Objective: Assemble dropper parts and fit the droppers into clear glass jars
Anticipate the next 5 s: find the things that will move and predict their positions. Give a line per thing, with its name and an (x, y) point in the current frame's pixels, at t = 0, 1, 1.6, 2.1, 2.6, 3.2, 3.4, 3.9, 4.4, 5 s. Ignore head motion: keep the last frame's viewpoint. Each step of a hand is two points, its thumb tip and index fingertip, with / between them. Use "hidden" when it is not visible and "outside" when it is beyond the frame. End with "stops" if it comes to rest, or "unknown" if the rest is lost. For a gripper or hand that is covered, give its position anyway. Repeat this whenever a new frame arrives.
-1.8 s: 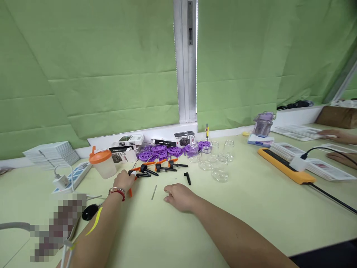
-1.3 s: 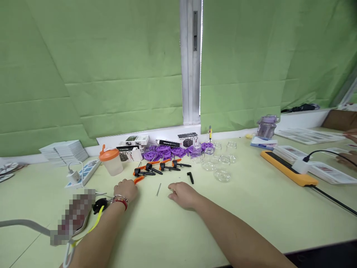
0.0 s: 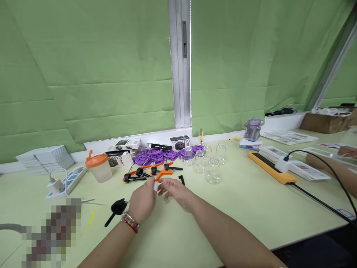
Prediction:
black round pump head with metal rod: (119, 207) (134, 189) (148, 180) (146, 182) (149, 183) (155, 188) (143, 182) (141, 181) (149, 182) (164, 193)
orange plastic lever: (162, 174) (166, 181) (175, 179) (178, 177) (169, 174) (158, 182) (150, 176) (145, 175) (155, 178) (170, 189)
thin metal spring: hidden hidden hidden hidden hidden hidden hidden (150, 198) (156, 190) (164, 179)
left hand: (153, 188)/(154, 185) (180, 207)/(171, 178) (152, 185)/(146, 165) (156, 182)/(150, 178) (161, 186)/(153, 178) (150, 178)/(158, 178) (140, 173)/(147, 172) (137, 173)/(142, 169) (145, 175)/(152, 172) (161, 183)/(170, 181)
right hand: (162, 182)/(156, 184) (157, 199)/(165, 195) (171, 190)/(172, 191) (174, 167)/(171, 171) (170, 171)/(166, 177) (163, 186)/(163, 183) (158, 190)/(156, 186) (152, 213)/(151, 215) (150, 204)/(146, 208) (164, 172)/(166, 171)

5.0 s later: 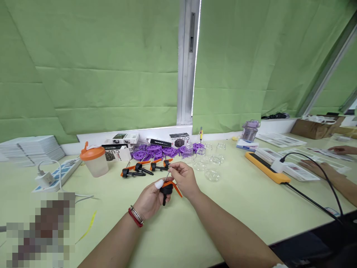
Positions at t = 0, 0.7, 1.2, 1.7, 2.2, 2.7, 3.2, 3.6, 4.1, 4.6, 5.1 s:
black round pump head with metal rod: (167, 189) (162, 187) (155, 178) (155, 186) (150, 185) (147, 183) (147, 183) (149, 181) (149, 180) (153, 170) (157, 171)
orange plastic lever: (174, 185) (167, 182) (152, 173) (161, 176) (154, 176) (152, 173) (153, 174) (153, 173) (152, 173) (154, 167) (156, 181)
black L-shaped nozzle: (183, 176) (183, 176) (183, 176) (183, 176) (183, 173) (168, 184) (165, 188) (167, 185) (167, 185) (166, 193) (169, 192)
left hand: (165, 179)/(173, 178) (162, 178)/(167, 178) (150, 176)/(154, 168) (158, 175)/(160, 179) (159, 176)/(156, 180) (155, 174)/(152, 179) (155, 175)/(152, 179) (159, 187)/(152, 179) (156, 182)/(150, 174) (166, 186)/(153, 161) (170, 198)/(154, 162)
right hand: (169, 168)/(170, 167) (162, 183)/(157, 184) (156, 189)/(158, 192) (160, 194)/(161, 198) (179, 174)/(181, 175) (171, 185)/(170, 185) (166, 190)/(164, 190) (167, 188)/(165, 188) (166, 188)/(164, 189) (160, 187)/(162, 189) (162, 186)/(165, 189)

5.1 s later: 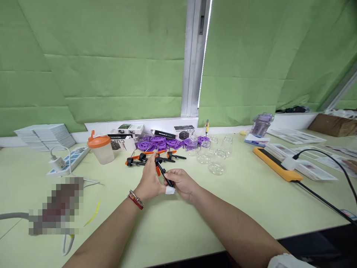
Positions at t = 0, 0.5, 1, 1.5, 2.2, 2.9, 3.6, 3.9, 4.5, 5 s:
black round pump head with metal rod: (158, 162) (161, 163) (161, 166) (159, 171) (161, 187) stops
orange plastic lever: (158, 170) (159, 173) hidden hidden (150, 196) stops
black L-shaped nozzle: (169, 182) (167, 181) (167, 182) (165, 179) (160, 178) stops
left hand: (171, 187)/(156, 152) (173, 189)/(161, 154) (172, 189)/(162, 154) (169, 182)/(161, 157) (164, 170)/(168, 174) (164, 168)/(170, 177) (164, 171)/(167, 181) stops
right hand: (163, 175)/(166, 179) (163, 175)/(166, 180) (163, 175)/(166, 180) (166, 172)/(164, 180) (174, 170)/(173, 170) (166, 176)/(165, 175) (162, 183)/(163, 181) (162, 184)/(163, 180) (161, 186)/(163, 180) (161, 188)/(164, 180)

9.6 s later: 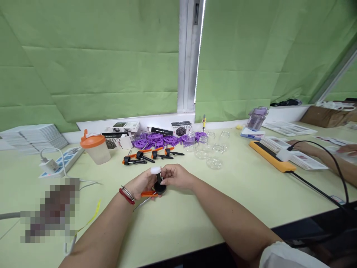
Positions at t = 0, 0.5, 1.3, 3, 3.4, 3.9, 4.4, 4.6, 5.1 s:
black round pump head with metal rod: (160, 187) (160, 187) (160, 186) (156, 161) (150, 165) (147, 165) (110, 167) (115, 165) (115, 164)
orange plastic lever: (148, 194) (148, 194) (148, 193) (158, 168) (154, 159) (150, 158) (113, 161) (118, 159) (118, 159)
black L-shaped nozzle: (158, 177) (159, 176) (158, 176) (166, 178) (161, 171) (160, 170) (124, 168) (129, 166) (130, 167)
left hand: (162, 168)/(168, 178) (162, 167)/(169, 178) (161, 167)/(167, 177) (171, 184)/(160, 155) (155, 161)/(154, 163) (153, 161)/(150, 159) (114, 158)/(111, 160) (118, 158)/(114, 161) (125, 157)/(119, 154)
right hand: (160, 185)/(165, 178) (160, 185)/(165, 177) (160, 185)/(163, 177) (159, 171)/(159, 179) (164, 174)/(165, 177) (161, 174)/(160, 171) (165, 172)/(166, 163) stops

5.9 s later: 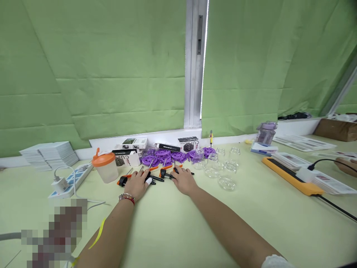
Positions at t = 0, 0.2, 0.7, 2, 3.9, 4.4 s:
black round pump head with metal rod: (123, 180) (123, 181) hidden hidden (130, 201) (130, 201)
orange plastic lever: (127, 176) (127, 177) hidden hidden (134, 195) (134, 195)
assembled black and orange dropper: (139, 178) (140, 181) (140, 183) (146, 200) (144, 195) (144, 195)
assembled black and orange dropper: (148, 174) (148, 177) (149, 178) (156, 195) (156, 190) (156, 190)
assembled black and orange dropper: (163, 173) (164, 176) (165, 181) (168, 198) (176, 194) (177, 191)
assembled black and orange dropper: (177, 170) (178, 173) (179, 177) (184, 191) (186, 188) (187, 184)
left hand: (147, 180)/(149, 169) (147, 182)/(149, 172) (142, 179)/(138, 170) (154, 200)/(149, 192) (183, 192)/(184, 179) (183, 187)/(188, 181)
right hand: (173, 178)/(171, 174) (176, 179)/(173, 177) (177, 184)/(174, 182) (184, 199)/(178, 196) unknown

